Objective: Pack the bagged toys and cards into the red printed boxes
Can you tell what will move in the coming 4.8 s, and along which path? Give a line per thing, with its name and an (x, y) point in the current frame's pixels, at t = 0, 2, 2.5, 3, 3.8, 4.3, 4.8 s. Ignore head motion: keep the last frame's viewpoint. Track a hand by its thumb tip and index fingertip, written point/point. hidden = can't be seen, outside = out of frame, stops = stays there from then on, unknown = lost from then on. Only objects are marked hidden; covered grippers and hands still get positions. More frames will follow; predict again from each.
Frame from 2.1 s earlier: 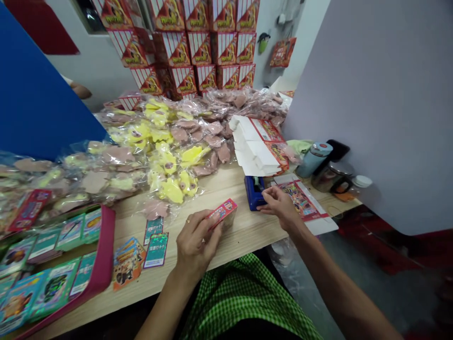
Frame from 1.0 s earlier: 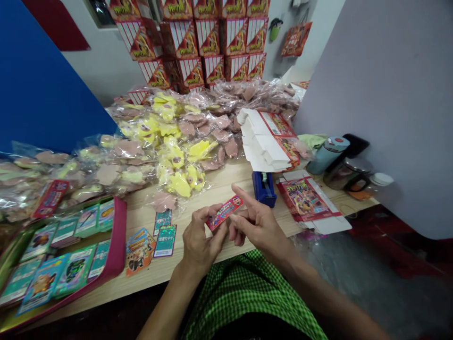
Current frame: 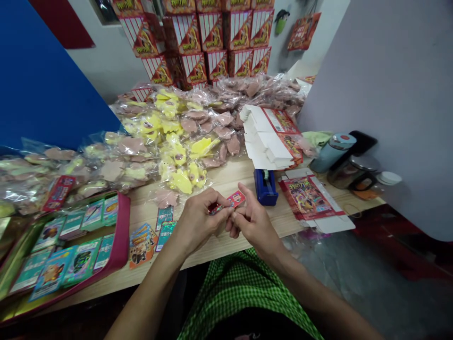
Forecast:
red printed box: (232, 201) (218, 214) (203, 226) stops
red printed box: (59, 193) (59, 193) (56, 188) (119, 183) (206, 190) (210, 207) (207, 210)
left hand: (229, 207)/(229, 210) (228, 253)/(211, 216) (16, 186)/(38, 185) (103, 203)/(104, 198) (184, 205)/(171, 195) (182, 206)/(178, 199) (201, 223)/(179, 210)

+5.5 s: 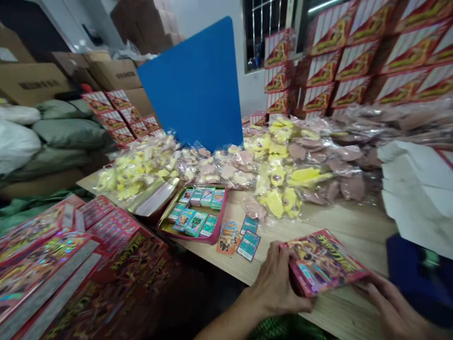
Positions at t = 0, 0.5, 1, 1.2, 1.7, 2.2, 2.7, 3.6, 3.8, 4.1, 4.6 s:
red printed box: (327, 272) (236, 188) (183, 180) (183, 180) (183, 186) stops
red printed box: (324, 259) (237, 176) (183, 173) stops
bagged yellow toy: (273, 202) (273, 202) (273, 202) (271, 202) (303, 254) (295, 251) (295, 251) (295, 251) (295, 251) (295, 251) hidden
bagged yellow toy: (292, 202) (292, 202) (292, 202) (299, 210) (321, 233) (326, 244) stops
bagged yellow toy: hidden hidden hidden hidden (276, 195) (276, 195) (272, 196) (267, 198) (271, 198) (323, 228) (303, 210)
bagged pink toy: (254, 208) (254, 208) (254, 208) (254, 208) (254, 208) (254, 208) (256, 209) (259, 211) (258, 210) (266, 194) (269, 243)
bagged cream and pink toy: hidden hidden hidden hidden hidden (268, 178) (281, 202) (300, 250) stops
left hand: (311, 313)/(298, 260) (241, 207)/(221, 192) (199, 187)/(176, 181) (199, 184)/(181, 178) (264, 193)/(257, 185) (274, 185)/(269, 181) (288, 206)/(285, 202) (256, 205)/(249, 196) (254, 203)/(248, 195) (257, 188)/(259, 188) (255, 192)/(256, 182)

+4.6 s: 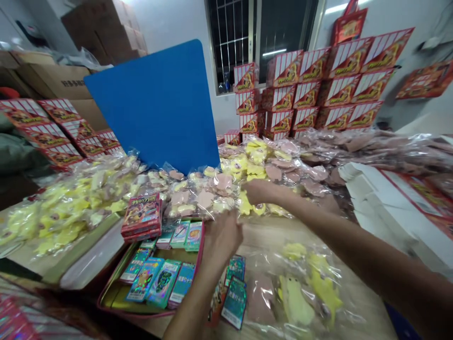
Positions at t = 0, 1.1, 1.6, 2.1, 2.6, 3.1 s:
bagged cream and pink toy: hidden (181, 189) (175, 174) (231, 268) (298, 301) (296, 280)
bagged cream and pink toy: hidden hidden (227, 211) (338, 225) (418, 326) (344, 287)
left hand: (238, 226)/(238, 212) (190, 180)/(191, 184) (157, 176)/(172, 170) (235, 239)/(231, 236) (300, 299)/(282, 272) (291, 254)/(287, 246)
right hand: (253, 201)/(245, 198) (248, 188)/(251, 191) (225, 211)/(227, 211) (344, 229)/(368, 237) outside (359, 301)/(363, 266)

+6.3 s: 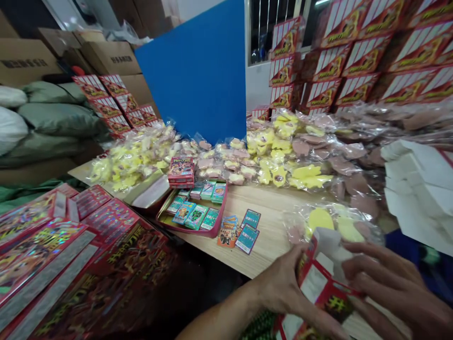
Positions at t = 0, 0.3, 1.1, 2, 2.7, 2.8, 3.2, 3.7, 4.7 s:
red printed box: (319, 293) (328, 290) (329, 336) outside (343, 284) (346, 275) (339, 271) (336, 273) (330, 271)
left hand: outside/(352, 262) (342, 283)/(337, 260) (296, 275)/(300, 281) (299, 288)/(303, 283) unknown
right hand: (354, 297)/(336, 273) (353, 282)/(333, 262) (347, 300)/(336, 305) (335, 303)/(340, 316) (451, 300)/(435, 285) (447, 291)/(444, 292) (448, 300)/outside (402, 322)/(387, 328) (326, 279)/(330, 240)

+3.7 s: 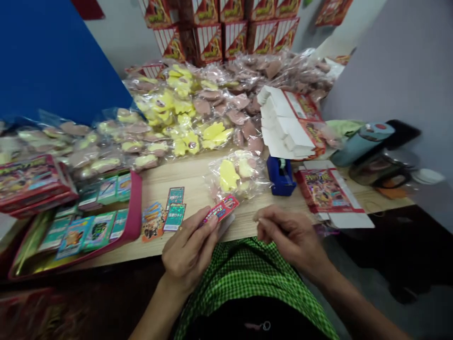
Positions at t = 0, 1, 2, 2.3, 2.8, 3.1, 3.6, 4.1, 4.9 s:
red printed box: (219, 213) (210, 216) (199, 236) (209, 239) (214, 235) (199, 231) (186, 248) (200, 253) (201, 224)
bagged yellow toy: (228, 176) (228, 176) (228, 176) (226, 174) (232, 174) (236, 190) (223, 210) (231, 218) hidden
teal trading card: (174, 217) (174, 217) (174, 217) (174, 217) (174, 217) (174, 217) (174, 217) (174, 217) (182, 224)
left hand: (213, 228)/(220, 220) (212, 227)/(219, 215) (179, 218)/(169, 218) (192, 235)/(194, 232) (223, 255)/(219, 206) (218, 238)/(198, 200) (220, 242)/(194, 204) (234, 245)/(208, 208) (178, 223)/(180, 205)
right hand: (262, 219)/(257, 228) (217, 222)/(227, 185) (243, 202)/(233, 183) (236, 189)/(228, 186) (244, 175)/(237, 176) (253, 176)/(252, 181) (237, 204)/(229, 197) (242, 223)/(236, 223) (219, 214)/(219, 219)

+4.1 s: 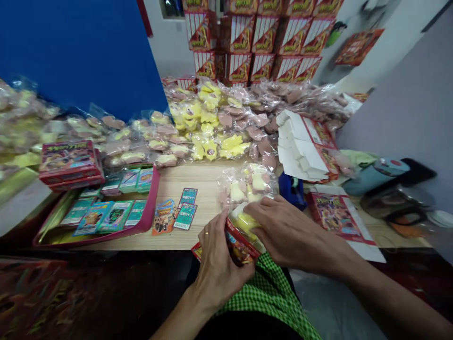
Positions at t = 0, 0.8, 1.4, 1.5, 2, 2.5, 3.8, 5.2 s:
red printed box: (235, 242) (224, 221) (225, 226) (225, 226) (225, 226) (241, 229) (217, 206) (263, 208)
teal trading card: (185, 216) (190, 224) (193, 229) (193, 222) (177, 211) (239, 178) hidden hidden
orange printed card: (163, 220) (163, 220) (167, 231) (168, 229) (190, 199) (233, 189) hidden hidden
left hand: (245, 251)/(229, 209) (192, 221)/(196, 204) (152, 247)/(169, 231) (156, 237)/(167, 225) (162, 214)/(164, 214) (230, 210)/(226, 207) (202, 209)/(201, 197) (238, 225)/(252, 216)
right hand: (259, 229)/(253, 229) (232, 219)/(230, 224) (197, 245)/(192, 242) (195, 237)/(192, 237) (199, 197)/(195, 205) (251, 171)/(239, 165) (241, 201)/(232, 192) (307, 201)/(302, 199)

